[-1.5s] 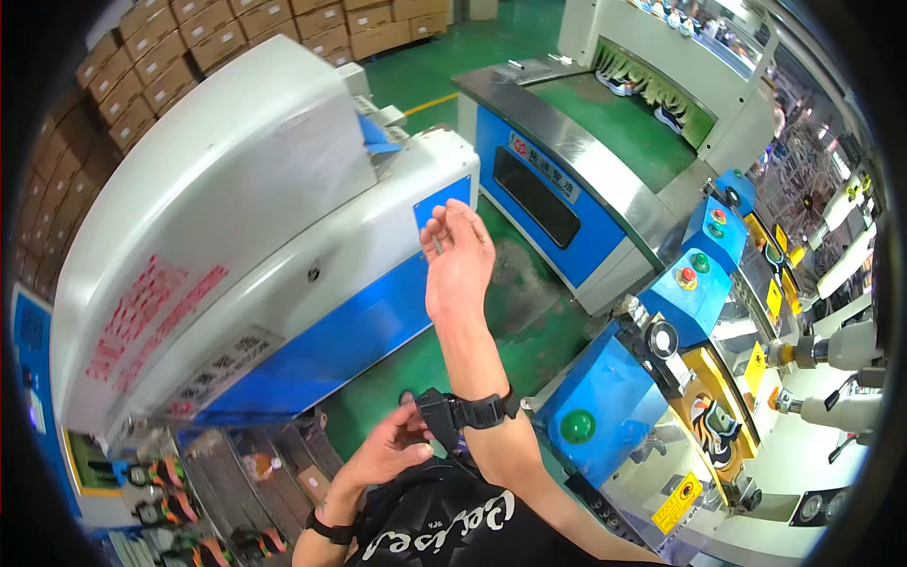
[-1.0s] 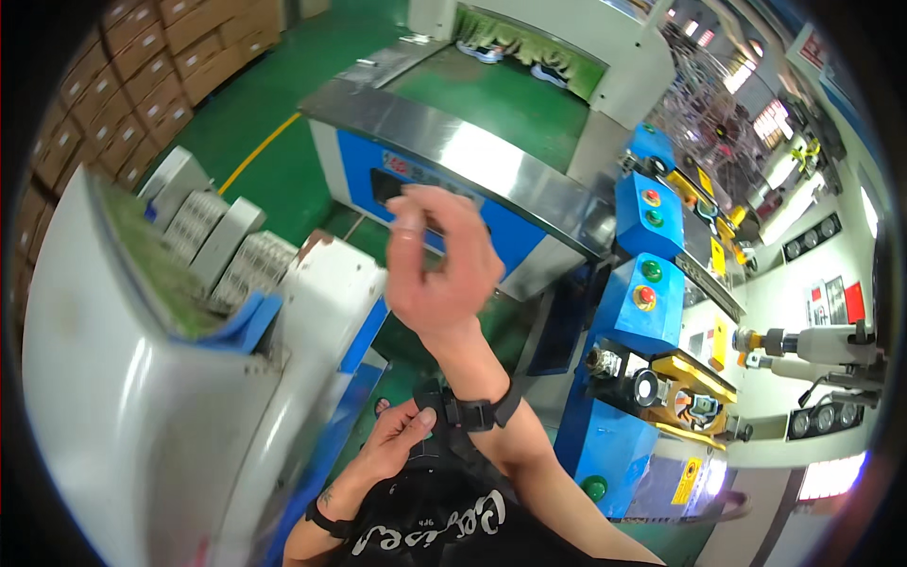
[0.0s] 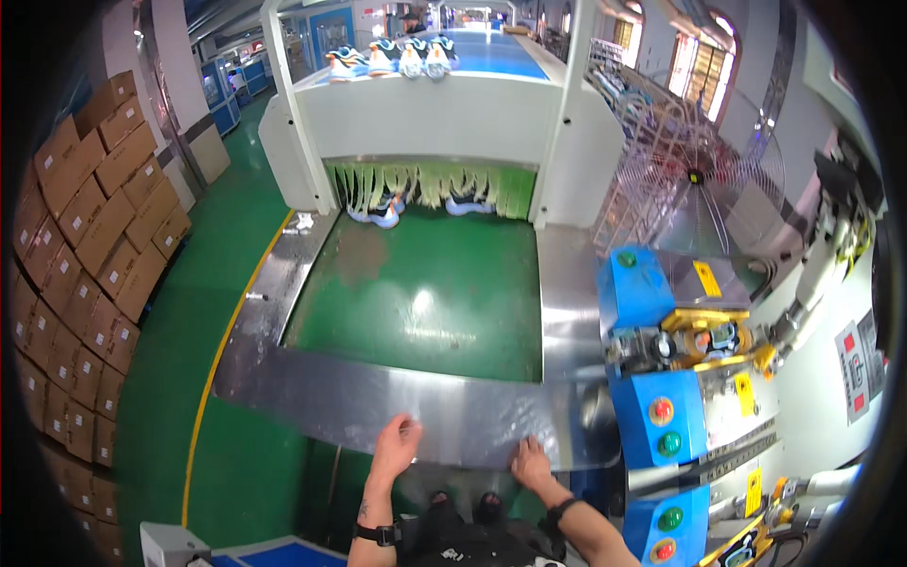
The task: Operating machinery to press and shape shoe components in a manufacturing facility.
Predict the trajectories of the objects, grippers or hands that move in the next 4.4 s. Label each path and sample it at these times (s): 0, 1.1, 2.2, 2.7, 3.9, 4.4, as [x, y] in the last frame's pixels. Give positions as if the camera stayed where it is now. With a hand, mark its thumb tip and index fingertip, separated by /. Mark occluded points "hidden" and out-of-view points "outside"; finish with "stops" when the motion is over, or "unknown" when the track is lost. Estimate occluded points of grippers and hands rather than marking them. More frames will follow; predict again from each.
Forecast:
black, blue and orange sneaker: [738, 549] [738, 549] [738, 549] [730, 543] [543, 489] [539, 471]
black, blue and orange sneaker: [376, 213] [370, 236] outside hidden [738, 550] [763, 549]
left hand: [418, 428]/[409, 417] [342, 308]/[336, 295] [635, 542]/[655, 510] [724, 557]/[739, 530] [526, 483]/[527, 482] [539, 459]/[538, 466]
right hand: [517, 459]/[524, 442] [378, 250]/[394, 239] outside unknown

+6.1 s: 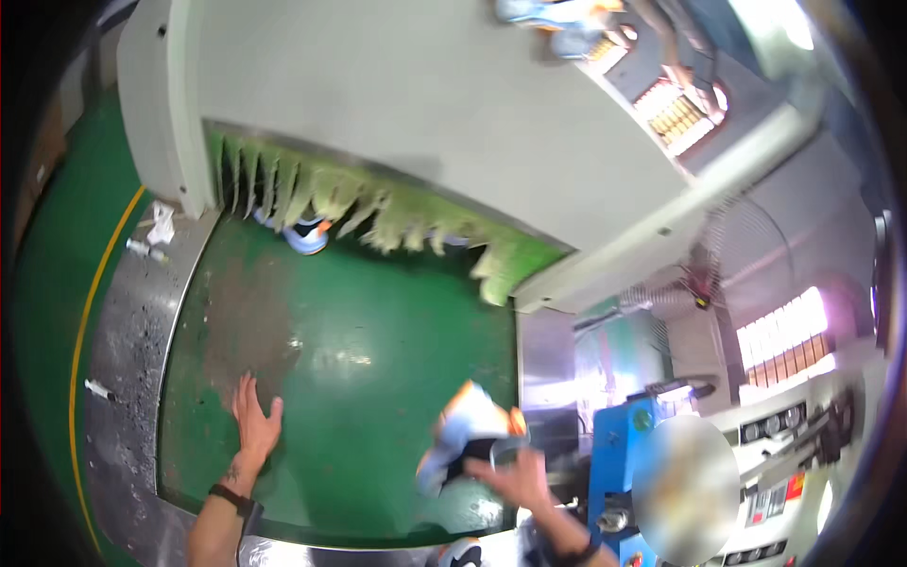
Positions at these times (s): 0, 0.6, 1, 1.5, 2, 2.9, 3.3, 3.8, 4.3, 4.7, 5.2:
black, blue and orange sneaker: [458, 554] [458, 554] [458, 554] [458, 554] [458, 554] [458, 554] [458, 554] [458, 554] outside hidden hidden
black, blue and orange sneaker: [675, 472] [675, 472] [675, 472] [676, 465] [553, 436] [565, 538] outside [391, 562] outside hidden hidden
black, blue and orange sneaker: [468, 437] outside outside [668, 554] [671, 466] [688, 474] stops
left hand: [278, 401]/[256, 372] outside [648, 536]/[654, 507] [682, 463]/[677, 455] [542, 460]/[524, 446] [552, 546]/[545, 531] outside outside/[375, 559] outside unknown
right hand: [471, 449]/[505, 400] outside outside outside [673, 460]/[676, 468] outside/[636, 559] outside outside outside unknown

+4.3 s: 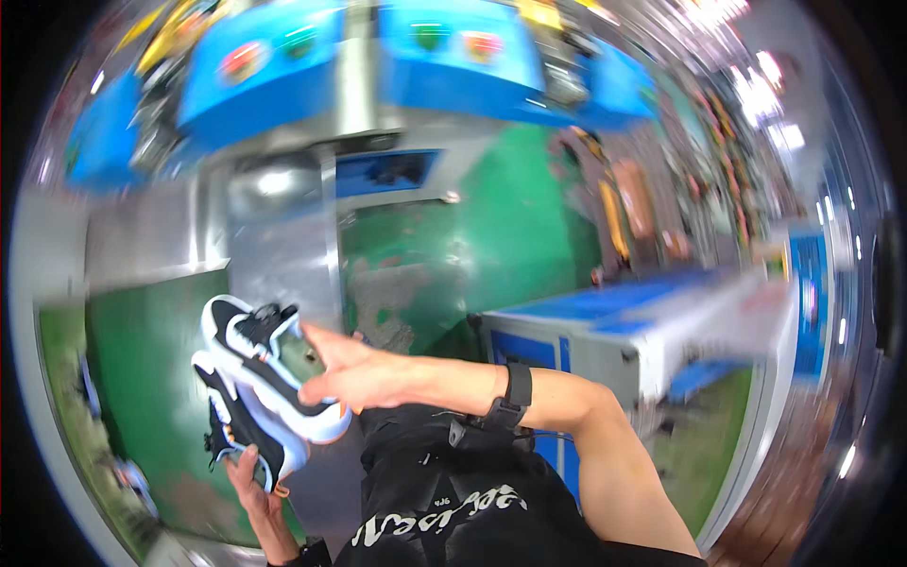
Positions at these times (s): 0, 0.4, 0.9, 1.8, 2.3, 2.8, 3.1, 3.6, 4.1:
black, blue and orange sneaker: [276, 366] [643, 515] [661, 553] hidden hidden hidden hidden hidden hidden
black, blue and orange sneaker: [244, 425] [576, 504] [676, 488] hidden hidden hidden hidden hidden hidden
black, blue and orange sneaker: outside outside outside outside outside outside outside outside [510, 10]
black, blue and orange sneaker: [130, 485] [130, 485] [130, 485] [130, 485] [156, 497] [232, 390] [188, 414] [641, 82] [669, 103]
left hand: [255, 453]/[238, 425] [520, 534]/[528, 472] [654, 502]/[677, 462] [229, 511]/[221, 519] [250, 514]/[238, 518] [225, 481]/[213, 478] [206, 445]/[162, 373] [555, 37]/[498, 13] [517, 5]/outside
right hand: [317, 396]/[292, 334] [627, 562]/[637, 522] [649, 565]/outside [177, 439]/[164, 424] [155, 497]/[141, 485] [243, 402]/[262, 362] [262, 464]/[211, 380] [661, 120]/[641, 101] [681, 123]/[660, 114]

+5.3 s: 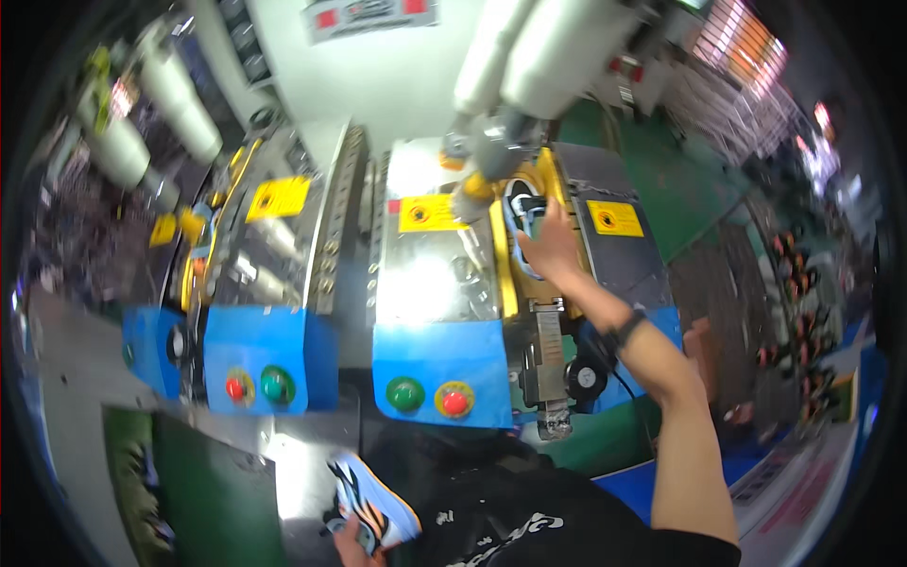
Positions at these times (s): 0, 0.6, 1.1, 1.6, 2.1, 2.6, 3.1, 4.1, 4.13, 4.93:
black, blue and orange sneaker: [368, 503] [349, 528] [300, 515] [289, 506] stops
black, blue and orange sneaker: [203, 238] [203, 238] [203, 238] [203, 238] [203, 238] [203, 238] [203, 238] [170, 369] [173, 387] [227, 457]
black, blue and orange sneaker: [149, 470] [149, 470] [149, 470] [149, 470] [169, 477] outside [286, 496] [232, 252] [234, 245] [253, 246]
left hand: [351, 523]/[355, 517] [339, 542]/[342, 534] [314, 519]/[295, 515] outside outside outside/[213, 566] [269, 500]/[276, 476] [167, 403]/[172, 392] [168, 420]/[174, 411] [225, 489]/[235, 481]
right hand: [511, 241]/[545, 208] [396, 529]/[368, 495] [332, 552]/[321, 533] [182, 508]/[172, 507] [166, 466]/[157, 460] outside/[196, 565] [312, 523]/[310, 493] [235, 242]/[247, 241] [231, 238]/[247, 233] [248, 235]/[262, 216]

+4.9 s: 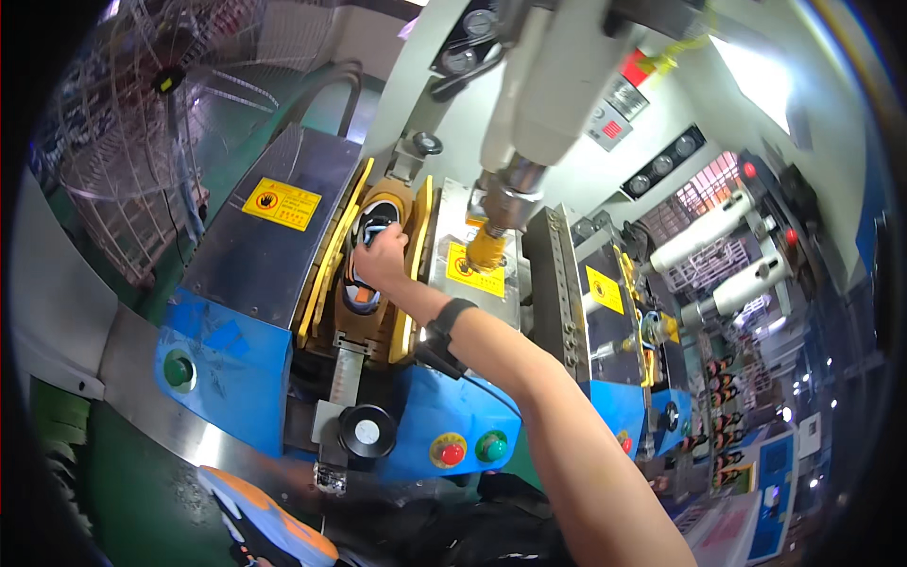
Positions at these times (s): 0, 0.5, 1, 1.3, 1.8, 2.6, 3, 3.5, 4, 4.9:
black, blue and orange sneaker: [269, 524] [311, 543] outside outside outside outside outside outside hidden hidden
black, blue and orange sneaker: [371, 258] [403, 259] stops
left hand: outside/[263, 548] outside/[293, 556] outside outside outside outside outside outside unknown
right hand: [366, 240]/[392, 226] [471, 470]/[477, 427] [488, 555]/[470, 539] [471, 557]/[449, 533] outside unknown

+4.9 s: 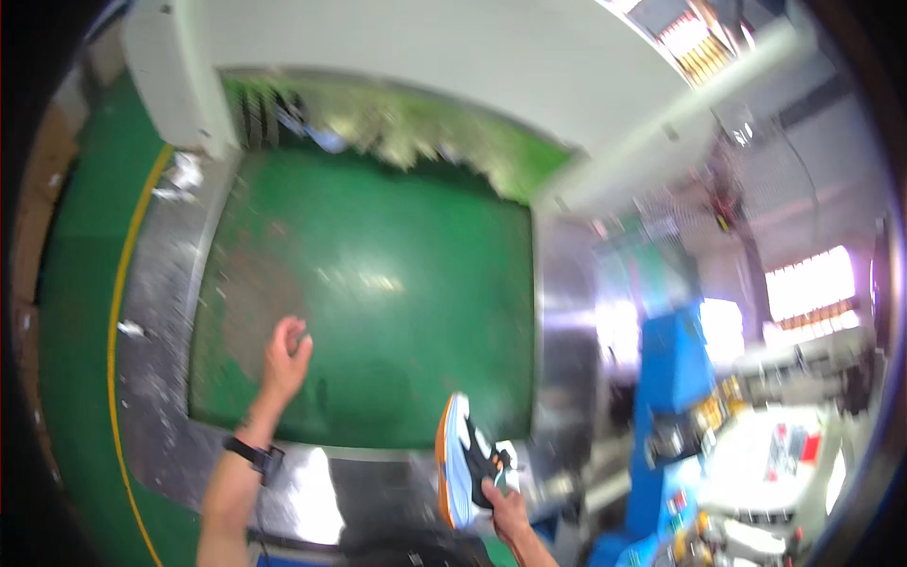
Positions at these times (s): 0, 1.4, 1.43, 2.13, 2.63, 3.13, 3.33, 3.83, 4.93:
black, blue and orange sneaker: hidden [666, 562] [667, 565] [532, 555] [538, 547] [541, 541] [529, 548] hidden [414, 471]
black, blue and orange sneaker: [471, 461] outside outside [669, 562] [674, 565] outside outside outside hidden
left hand: [309, 358]/[298, 333] [669, 566]/[671, 559] outside/[669, 566] outside [540, 551]/[533, 542] [546, 540]/[538, 534] [538, 547]/[531, 539] [554, 540]/[549, 530] [415, 489]/[395, 454]
right hand: [481, 475]/[485, 467] outside outside [664, 555]/[665, 558] [663, 555]/[667, 558] [618, 547]/[638, 533] outside/[601, 551] outside/[532, 557] unknown

